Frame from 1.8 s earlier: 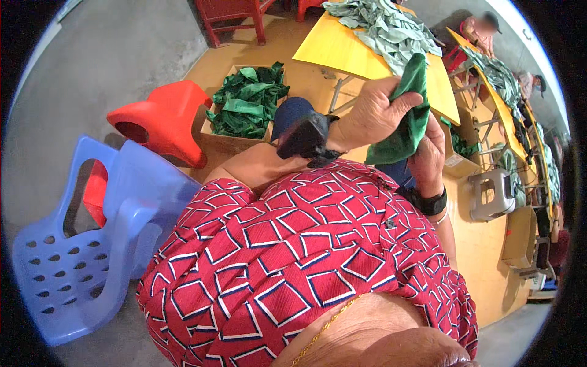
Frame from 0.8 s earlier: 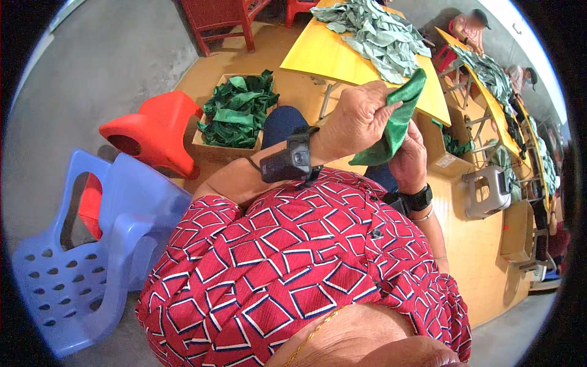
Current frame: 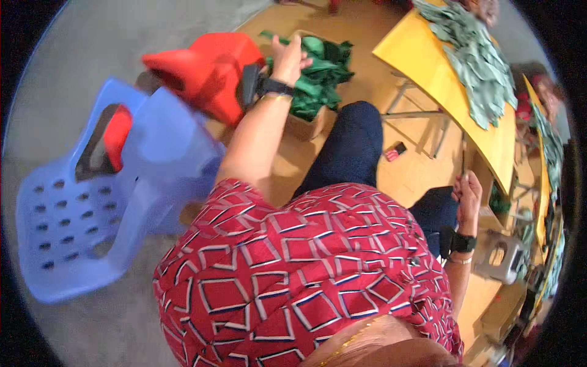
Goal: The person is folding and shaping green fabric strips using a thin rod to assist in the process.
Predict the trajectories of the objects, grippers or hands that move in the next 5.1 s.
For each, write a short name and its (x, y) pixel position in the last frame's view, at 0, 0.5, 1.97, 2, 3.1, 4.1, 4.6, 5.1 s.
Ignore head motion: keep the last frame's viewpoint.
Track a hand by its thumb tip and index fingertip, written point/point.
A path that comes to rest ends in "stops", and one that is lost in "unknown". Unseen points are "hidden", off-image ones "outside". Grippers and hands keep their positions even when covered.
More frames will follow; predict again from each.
green fabric strip with pale reverse side: hidden hidden (516, 151) (516, 160) (495, 172) (464, 216) (462, 195) (437, 202)
thin black rod: (463, 165) (498, 132) (516, 158) (516, 168) (515, 190) (495, 185) (489, 189) (478, 176)
left hand: (297, 38)/(283, 37) (378, 135)/(377, 130) (504, 147)/(522, 126) (507, 157)/(526, 140) (509, 126)/(514, 128) (479, 202)/(474, 186) (476, 178)/(475, 169) (470, 169)/(474, 163)
right hand: (466, 172)/(460, 176) (493, 140)/(496, 142) (515, 139)/(510, 140) (515, 143)/(509, 144) (507, 199)/(500, 192) (481, 183)/(473, 179) (477, 186)/(474, 189) (464, 182)/(462, 185)

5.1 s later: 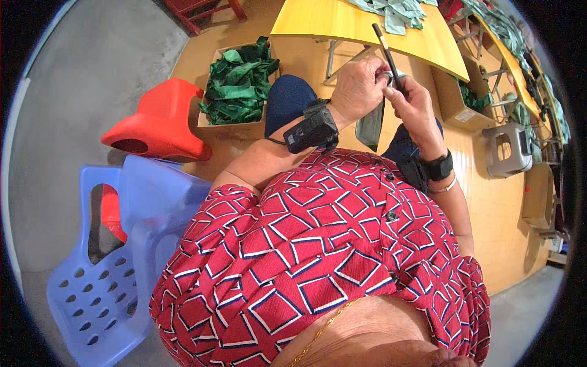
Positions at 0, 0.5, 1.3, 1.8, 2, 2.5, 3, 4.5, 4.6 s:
green fabric strip with pale reverse side: (374, 115) (393, 104) (377, 103) (372, 112) (376, 106) (377, 113) (389, 96) (370, 112) (379, 105)
thin black rod: (396, 78) (404, 83) (398, 84) (406, 94) (412, 87) (395, 81) (420, 79) (387, 105) (397, 97)
left hand: (384, 77)/(385, 70) (388, 90)/(387, 91) (375, 81)/(377, 69) (380, 86)/(385, 88) (381, 84)/(384, 88) (393, 89)/(400, 92) (391, 94)/(383, 72) (386, 58)/(390, 63) (380, 57)/(385, 64)
right hand: (385, 89)/(389, 92) (398, 89)/(399, 87) (388, 96)/(384, 93) (394, 102)/(392, 101) (392, 92)/(393, 92) (399, 89)/(395, 79) (408, 84)/(406, 75) (392, 120)/(377, 120) (399, 111)/(380, 114)

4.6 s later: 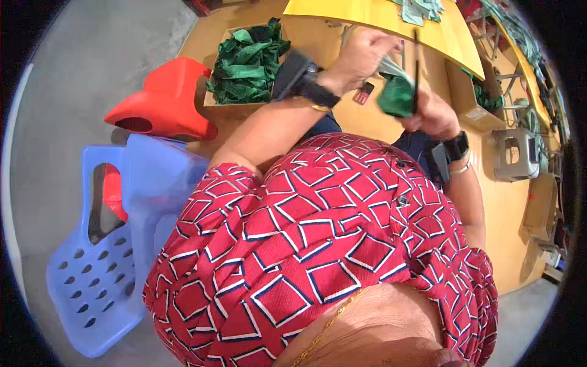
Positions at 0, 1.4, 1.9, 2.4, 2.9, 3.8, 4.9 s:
green fabric strip with pale reverse side: (396, 90) (385, 51) (381, 51) (385, 49) (394, 65) (396, 59) (386, 49)
thin black rod: (415, 83) (419, 64) (397, 64) (397, 52) (398, 57) (421, 59) (406, 44)
left hand: (400, 41)/(403, 49) (390, 57)/(393, 56) (377, 46)/(368, 34) (379, 53)/(383, 49) (395, 75)/(397, 77) (397, 64)/(389, 49) (382, 50)/(367, 25)
right hand: (417, 97)/(397, 99) (399, 76)/(400, 71) (385, 69)/(388, 64) (390, 59)/(395, 56) (401, 69)/(401, 63) (407, 66)/(404, 58) (396, 53)/(395, 51)

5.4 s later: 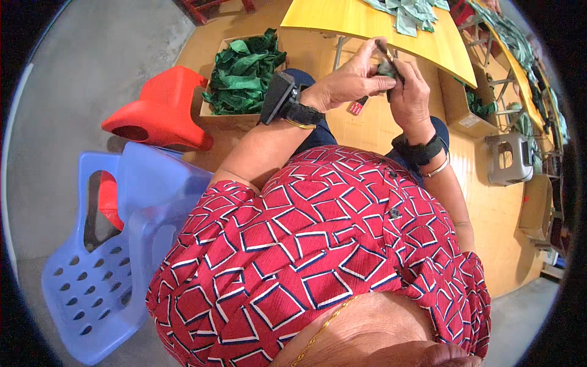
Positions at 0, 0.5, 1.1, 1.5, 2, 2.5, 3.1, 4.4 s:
green fabric strip with pale reverse side: (386, 71) (398, 71) (390, 70) (401, 80) (413, 102) (395, 81) (410, 79) (406, 68)
thin black rod: (392, 62) (422, 73) (415, 73) (430, 78) (438, 83) (422, 84) (441, 80) (425, 69)
left hand: (395, 83)/(390, 46) (397, 88)/(394, 64) (384, 65)/(392, 59) (390, 71)/(405, 62) (413, 128)/(412, 115) (383, 84)/(394, 77) (385, 86)/(406, 60) (398, 75)/(397, 69)
right hand: (399, 76)/(393, 62) (402, 69)/(400, 61) (393, 71)/(393, 62) (406, 78)/(406, 69) (404, 92)/(409, 76) (409, 85)/(402, 87) (431, 87)/(429, 80) (411, 77)/(406, 66)

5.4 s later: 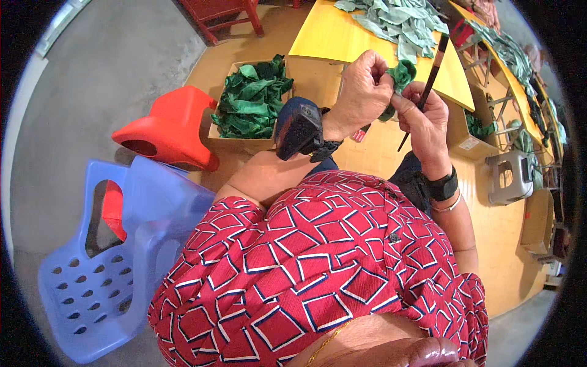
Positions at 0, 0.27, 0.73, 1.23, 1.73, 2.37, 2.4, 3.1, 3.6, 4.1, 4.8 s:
green fabric strip with pale reverse side: (401, 79) (396, 71) (409, 76) (421, 89) (421, 94) (417, 94) (416, 93) (406, 104) (393, 101) (363, 84) (392, 87)
thin black rod: (427, 90) (413, 78) (437, 79) (442, 98) (446, 97) (448, 96) (445, 95) (418, 82) (410, 77) (404, 106) (400, 117)
left hand: (387, 77)/(386, 74) (383, 71)/(379, 69) (409, 89)/(401, 69) (413, 105)/(418, 88) (414, 105)/(419, 74) (408, 109)/(407, 65) (407, 109)/(408, 65) (411, 127)/(421, 91) (391, 88)/(403, 92) (350, 65)/(366, 77) (382, 78)/(392, 75)
right hand: (396, 98)/(400, 96) (393, 100)/(401, 86) (412, 81)/(413, 87) (426, 100)/(430, 77) (427, 100)/(431, 91) (429, 105)/(434, 81) (428, 106)/(432, 82) (421, 94)/(423, 88) (407, 87)/(410, 84) (416, 125)/(413, 121) (406, 129)/(404, 126)

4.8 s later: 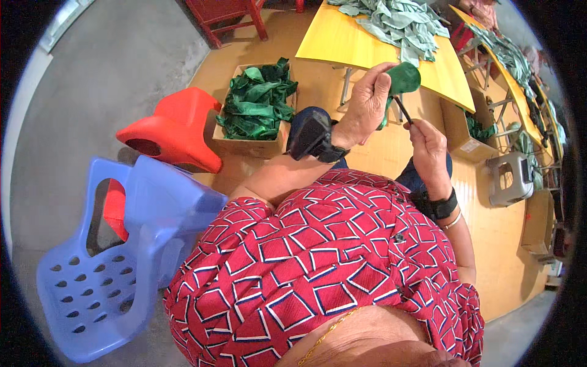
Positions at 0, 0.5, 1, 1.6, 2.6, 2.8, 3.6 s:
green fabric strip with pale reverse side: (399, 84) (406, 79) (390, 91) (399, 98) (398, 105) (403, 102) (413, 90)
left hand: (389, 75)/(398, 73) (405, 104)/(415, 103) (393, 81)/(400, 90) (404, 102)/(400, 109) (400, 90)/(401, 97) (403, 100)/(404, 108) (408, 98)/(407, 105)

